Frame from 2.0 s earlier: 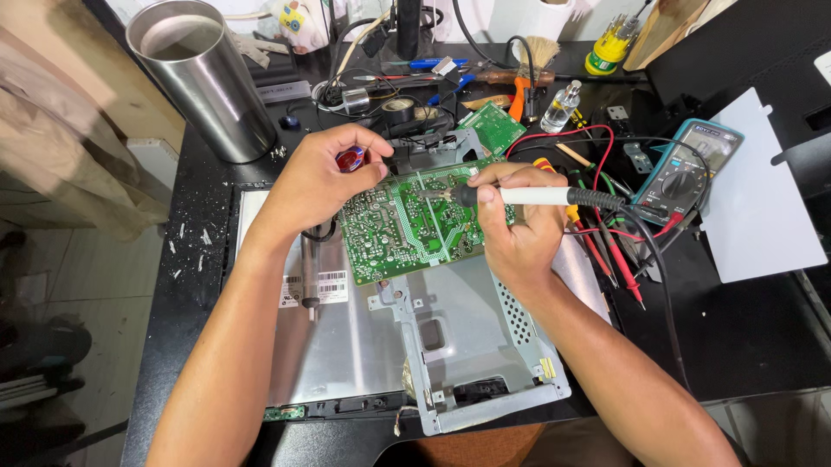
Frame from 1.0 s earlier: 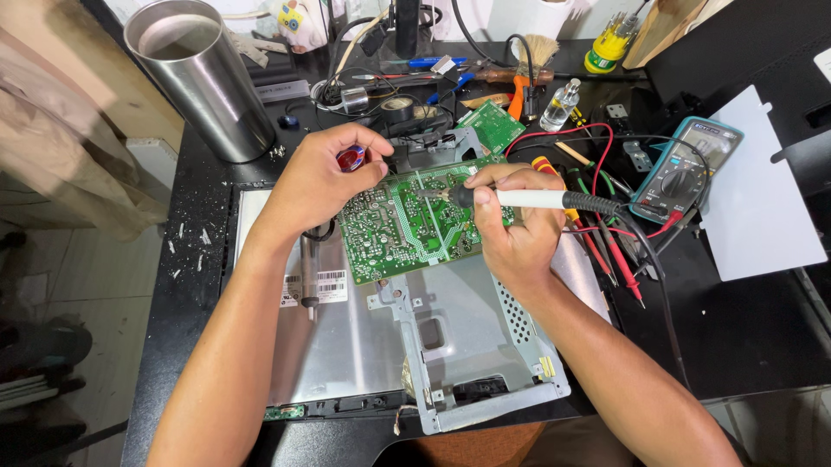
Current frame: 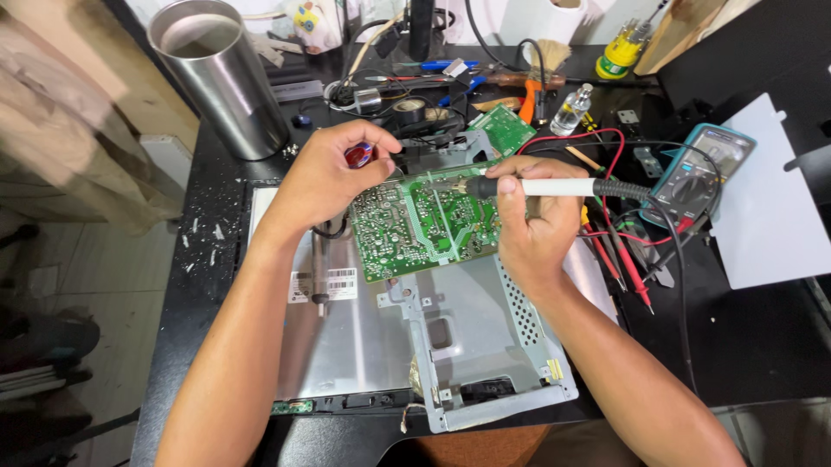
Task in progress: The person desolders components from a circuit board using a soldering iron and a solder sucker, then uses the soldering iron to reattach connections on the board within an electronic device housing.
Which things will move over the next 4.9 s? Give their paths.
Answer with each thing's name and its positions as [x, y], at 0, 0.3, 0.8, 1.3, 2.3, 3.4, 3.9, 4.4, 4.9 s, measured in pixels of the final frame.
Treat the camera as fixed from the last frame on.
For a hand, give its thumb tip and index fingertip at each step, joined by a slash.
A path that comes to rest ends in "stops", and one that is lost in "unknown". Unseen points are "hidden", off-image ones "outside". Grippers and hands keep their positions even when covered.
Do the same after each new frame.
green and orange circuit board: [436, 221] [436, 221] [436, 221] [436, 221] [436, 221] [436, 221] [436, 221] [440, 212] [439, 204]
white-handled soldering iron: [545, 187] [555, 163] [541, 156] [527, 180] [514, 207] [536, 214] [621, 138] [547, 161] [567, 163]
small red solder wire spool: [360, 154] [357, 157] [359, 158] [363, 159] [365, 159] [354, 151] [300, 135] [301, 215] [296, 207]
left hand: [392, 168]/[395, 155] [390, 171]/[391, 158] [392, 171]/[395, 157] [393, 173]/[396, 160] [393, 172]/[398, 158] [387, 161]/[392, 149] [338, 134]/[343, 124] [324, 181]/[321, 196] [333, 202]/[335, 201]
right hand: [506, 181]/[533, 173] [519, 158]/[540, 150] [504, 155]/[526, 142] [485, 177]/[514, 161] [470, 196]/[504, 192] [492, 198]/[531, 193] [599, 117]/[595, 103] [518, 172]/[531, 142] [531, 162]/[540, 135]

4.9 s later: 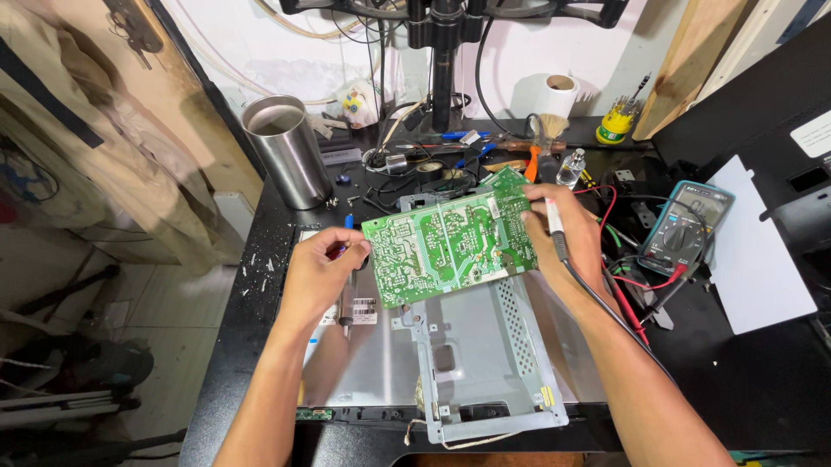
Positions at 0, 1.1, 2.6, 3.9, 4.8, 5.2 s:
green and orange circuit board: [449, 248] [442, 242] [442, 250] [468, 235] [409, 202] [402, 208]
white-handled soldering iron: [553, 215] [557, 222] [544, 220] [639, 199] [564, 225] [568, 227]
small red solder wire spool: [335, 250] [326, 257] [525, 214] [588, 169] [522, 206] [533, 205]
left hand: [364, 247]/[367, 246] [353, 240]/[354, 229] [363, 221]/[371, 211] [453, 281]/[430, 194] [320, 222]/[431, 217] [358, 255]/[406, 200]
right hand: [524, 215]/[530, 194] [527, 211]/[534, 196] [507, 220]/[523, 198] [593, 185]/[628, 176] [526, 221]/[548, 206] [528, 223]/[550, 202]

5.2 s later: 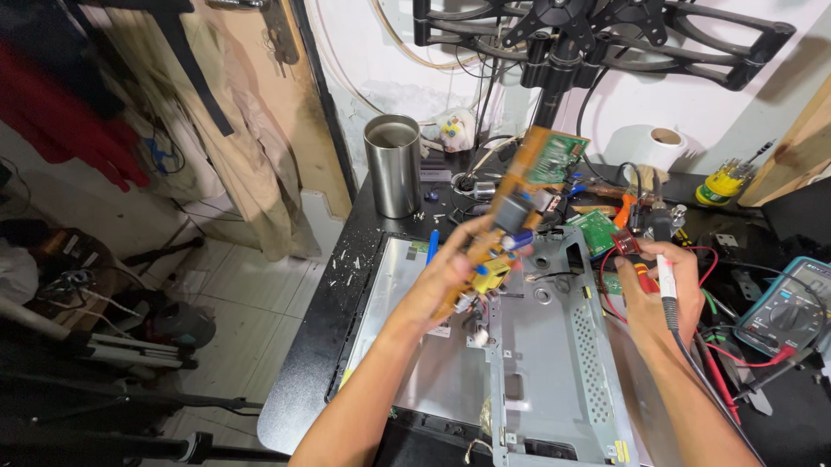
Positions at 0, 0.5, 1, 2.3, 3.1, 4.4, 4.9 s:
green and orange circuit board: [500, 227] [545, 248] [541, 241] [540, 234] [536, 233] [532, 266] [533, 266]
white-handled soldering iron: [665, 275] [680, 273] [677, 274] [669, 276] [672, 276] [644, 284] [642, 292]
small red solder wire spool: [628, 246] [643, 263] [657, 280] [654, 275] [653, 273] [600, 245] [596, 242]
left hand: [460, 263]/[503, 219] [529, 313]/[501, 227] [526, 304]/[500, 226] [526, 301]/[491, 224] [522, 301]/[491, 227] [562, 282]/[549, 224] [609, 258]/[601, 233]
right hand: [619, 263]/[648, 247] [637, 266]/[667, 243] [632, 264]/[665, 246] [628, 262]/[655, 245] [630, 265]/[659, 246] [595, 269]/[629, 251] [598, 275]/[628, 258]

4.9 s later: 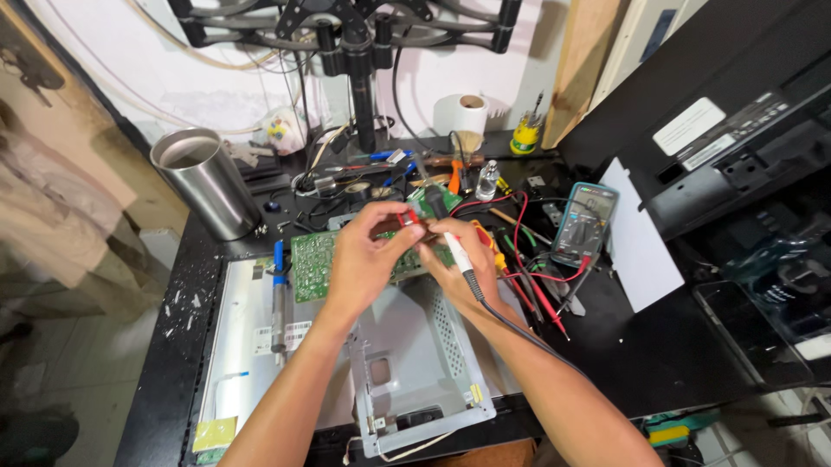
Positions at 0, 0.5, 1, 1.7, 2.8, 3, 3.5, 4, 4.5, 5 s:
green and orange circuit board: [364, 257] [364, 257] [364, 257] [371, 253] [318, 216] [311, 223] [297, 225] [295, 229] stops
white-handled soldering iron: [457, 252] [495, 207] [461, 226] [445, 237] [466, 227] [465, 229] [459, 233] stops
small red solder wire spool: [408, 219] [306, 244] [242, 260] [332, 237] hidden hidden hidden hidden hidden hidden
left hand: [419, 231]/[410, 210] [295, 235]/[305, 231] [225, 240]/[243, 240] [378, 297]/[334, 230] [229, 246]/[343, 217] [215, 250]/[335, 217] [199, 255]/[321, 207] [203, 254]/[317, 209] [197, 255]/[313, 207] [196, 253]/[312, 207]
right hand: [420, 248]/[437, 226] [473, 199]/[467, 181] [420, 257]/[443, 211] [413, 287]/[425, 223] [421, 249]/[448, 208] [422, 250]/[448, 210] [418, 258]/[441, 215] stops

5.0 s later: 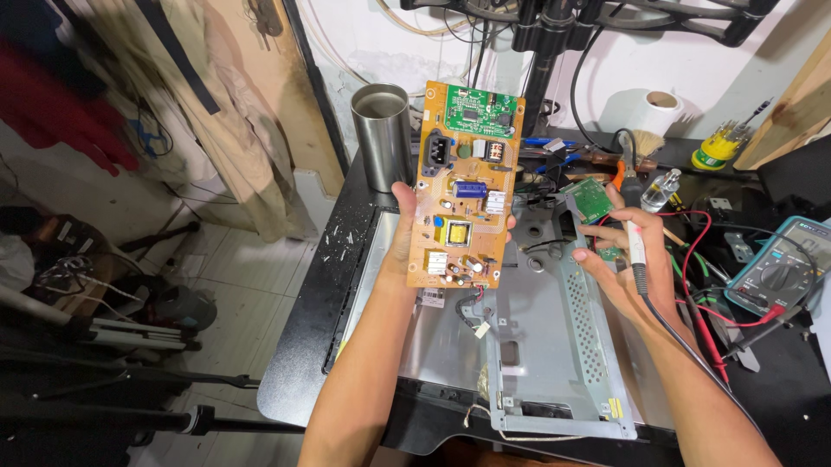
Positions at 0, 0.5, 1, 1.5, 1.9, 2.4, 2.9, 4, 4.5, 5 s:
green and orange circuit board: [465, 189] [461, 186] [452, 181] [460, 185] [527, 198] [627, 238] [606, 245] [603, 248] stops
white-handled soldering iron: [634, 241] [635, 241] [636, 242] [633, 246] [616, 256] hidden hidden [682, 182] [668, 175] [667, 175]
small red solder wire spool: hidden hidden hidden hidden [509, 206] [492, 193] [471, 178] [456, 232] [471, 257] [477, 269]
left hand: [389, 189]/[490, 173] [391, 179]/[489, 173] [398, 172]/[479, 169] [421, 173]/[484, 174] [556, 222]/[522, 192] [625, 318]/[610, 218] [504, 176]/[481, 170] [486, 228]/[492, 220] [481, 226]/[497, 242] [488, 230]/[499, 247]
right hand: [577, 254]/[617, 215] [577, 255]/[620, 215] [578, 256]/[619, 215] [570, 258]/[616, 217] [560, 263]/[591, 228] [801, 214]/[723, 195] [724, 214]/[728, 214] [714, 224]/[711, 193] [719, 225]/[723, 218] [720, 224]/[714, 201]

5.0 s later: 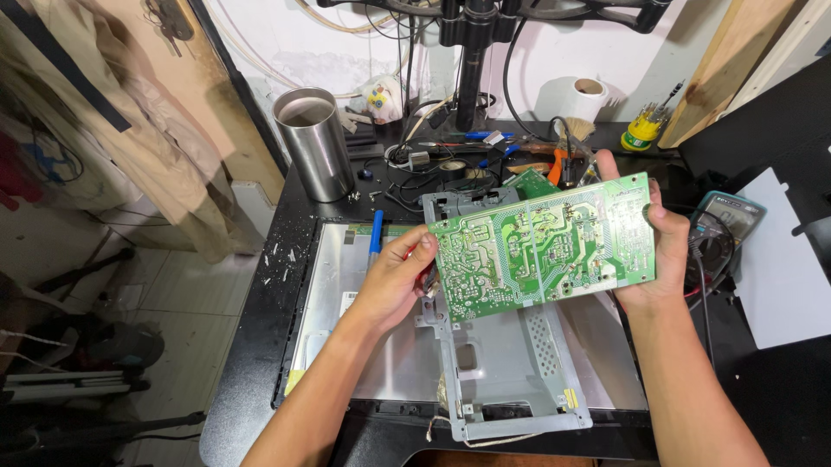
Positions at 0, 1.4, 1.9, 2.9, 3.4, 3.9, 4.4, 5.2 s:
green and orange circuit board: [543, 248] [544, 236] [535, 235] [429, 196] [427, 199] [424, 200] [425, 202] [438, 210]
white-handled soldering iron: [593, 165] [671, 211] [664, 212] [561, 253] [547, 260] [537, 265] stops
small red solder wire spool: [423, 279] [428, 257] hidden hidden hidden hidden hidden hidden
left hand: [430, 237]/[444, 252] [474, 260]/[437, 207] [514, 301]/[501, 194] [363, 204]/[457, 200] [358, 208]/[455, 203] [356, 206]/[451, 200] [360, 209]/[454, 205] [372, 219]/[469, 218]
right hand: [645, 208]/[639, 186] [647, 206]/[653, 192] [636, 207]/[646, 200] [512, 260]/[537, 233] [499, 272]/[524, 240] [489, 282]/[514, 244] stops

